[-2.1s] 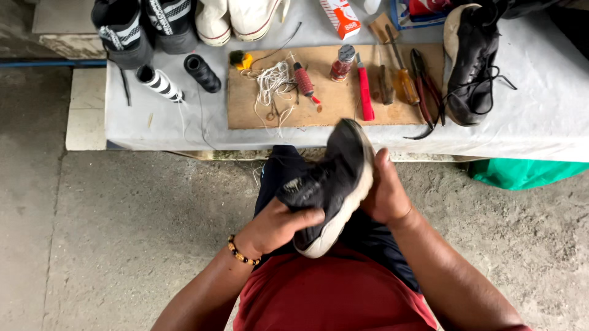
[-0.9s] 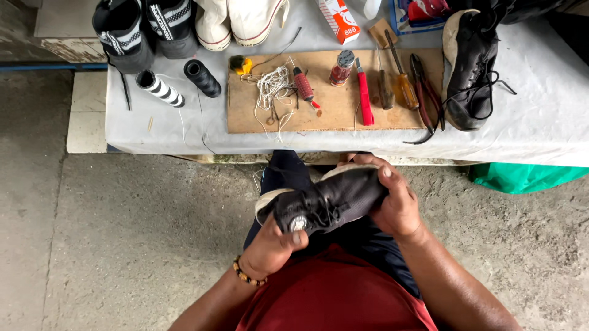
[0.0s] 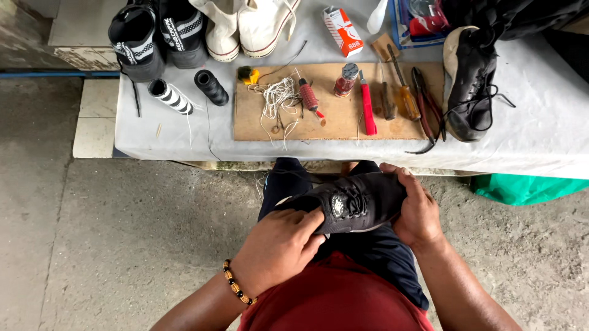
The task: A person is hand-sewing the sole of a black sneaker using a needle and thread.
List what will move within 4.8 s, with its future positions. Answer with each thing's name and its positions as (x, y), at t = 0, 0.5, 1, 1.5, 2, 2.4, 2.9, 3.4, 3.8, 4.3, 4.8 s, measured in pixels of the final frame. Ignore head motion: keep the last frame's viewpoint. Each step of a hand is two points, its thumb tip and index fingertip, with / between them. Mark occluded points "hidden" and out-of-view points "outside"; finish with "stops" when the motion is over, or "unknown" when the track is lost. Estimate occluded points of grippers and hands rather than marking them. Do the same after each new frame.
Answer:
black sneaker with white sole: (342, 204) (342, 209) (360, 212) (399, 233) (518, 151) (560, 85) (520, 94) (534, 101) stops
black sneaker with white sole: (470, 83) (470, 83) (470, 83) (470, 83) (470, 83) (470, 83) (470, 83) (472, 69) (465, 73) (518, 71) (385, 164)
left hand: (320, 240)/(324, 215) (316, 235)/(316, 206) (318, 220)/(318, 214) (383, 219)/(394, 206) (330, 194)/(333, 185) (329, 193)/(333, 185) (330, 193)/(334, 185) (330, 193)/(334, 185) (323, 192)/(326, 184) (327, 192)/(330, 185) (315, 182)/(318, 169)
right hand: (402, 172)/(387, 165) (390, 187)/(381, 182) (409, 200)/(412, 179) (405, 240)/(411, 213) (543, 145)/(566, 137) (586, 69)/outside (534, 87)/(561, 59) (463, 99)/(491, 72) (456, 80)/(498, 50) (508, 97)/(558, 55) (399, 193)/(412, 150)

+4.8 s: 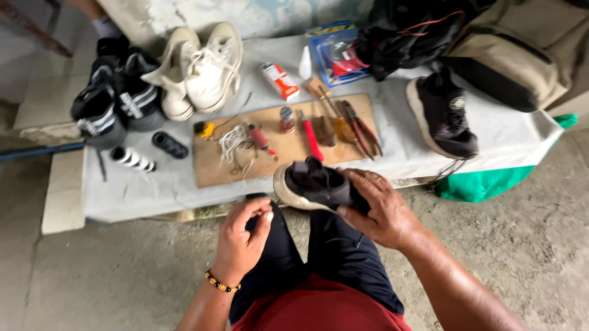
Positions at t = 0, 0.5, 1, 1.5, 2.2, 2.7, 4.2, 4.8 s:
black sneaker with white sole: (324, 187) (289, 230) (301, 230) (300, 233) (294, 236) (294, 238) (284, 233) (278, 218)
left hand: (268, 214)/(269, 202) (270, 238)/(269, 226) (280, 250)/(278, 241) (284, 269)/(279, 259) (285, 267)/(289, 252) (292, 263)/(282, 255) (267, 267)/(259, 270) (263, 254)/(256, 261)
right hand: (341, 210)/(343, 171) (294, 249)/(285, 219) (327, 234)/(320, 205) (331, 219)/(322, 206) (282, 243)/(296, 230) (302, 226)/(302, 221) (336, 207)/(326, 206) (325, 198)/(318, 190)

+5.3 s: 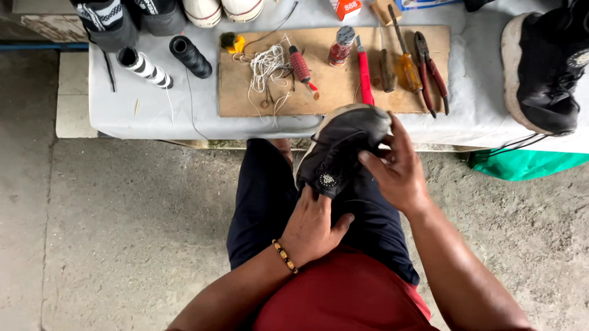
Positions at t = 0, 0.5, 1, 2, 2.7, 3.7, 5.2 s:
black sneaker with white sole: (341, 151) (328, 149) (327, 150) (323, 151) (328, 149) stops
left hand: (348, 217)/(334, 174) (305, 189)/(307, 182) (306, 164)/(306, 160) (279, 168)/(256, 133) (317, 179)/(317, 168) (313, 174)/(311, 166) (305, 185)/(309, 186)
right hand: (365, 154)/(391, 116) (355, 158)/(365, 137) (339, 178)/(339, 168) (344, 163)/(336, 167) (336, 170)/(337, 175) (325, 173)/(330, 165) (327, 187)/(336, 170)

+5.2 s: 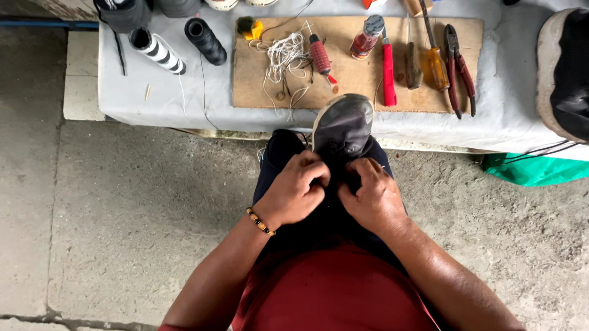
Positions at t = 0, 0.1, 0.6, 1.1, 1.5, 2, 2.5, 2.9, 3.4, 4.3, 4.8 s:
left hand: (318, 184)/(322, 185) (316, 195)/(315, 192) (331, 182)/(335, 167) (329, 176)/(327, 173) (301, 201)/(302, 198) (334, 184)/(331, 186) (332, 209)/(328, 209) (328, 166)/(327, 163) (332, 166)/(334, 164) (333, 177)/(335, 173) (328, 176)/(329, 172)

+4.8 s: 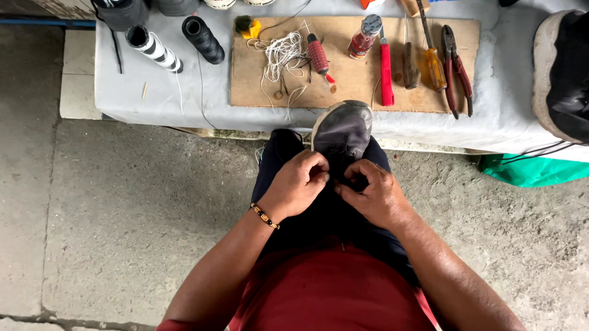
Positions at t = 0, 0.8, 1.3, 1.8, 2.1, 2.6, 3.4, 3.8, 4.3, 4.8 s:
left hand: (325, 175)/(326, 171) (327, 174)/(327, 175) (318, 165)/(321, 164) (327, 173)/(326, 171) (331, 168)/(327, 166) (332, 163)/(328, 163) (326, 182)/(324, 166) (329, 174)/(329, 167) (320, 176)/(324, 168) (296, 163)/(301, 151)
right hand: (336, 187)/(347, 174) (335, 187)/(347, 172) (336, 188)/(348, 175) (335, 187)/(348, 174) (335, 186)/(347, 174) (335, 187)/(347, 174) (338, 185)/(347, 170) (343, 185)/(348, 170) (337, 177)/(341, 171) (350, 182)/(350, 184)

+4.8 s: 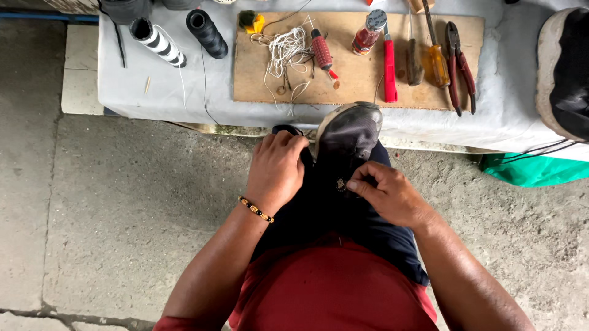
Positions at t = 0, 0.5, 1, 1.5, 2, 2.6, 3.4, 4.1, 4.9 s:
black sneaker with white sole: (346, 150) (344, 143) (341, 146) (343, 142) stops
left hand: (298, 159)/(303, 147) (327, 172)/(325, 167) (320, 181)/(315, 177) (324, 182)/(317, 178) (330, 177)/(329, 175) (339, 178)/(349, 139) (339, 167)/(355, 149) (336, 175)/(342, 169) (329, 162)/(330, 159)
right hand: (352, 179)/(352, 181) (346, 177)/(350, 174) (341, 174)/(342, 172) (334, 178)/(332, 168) (339, 174)/(340, 163) (344, 174)/(346, 159) (344, 177)/(351, 173) (344, 180)/(350, 175) (337, 172)/(339, 162)

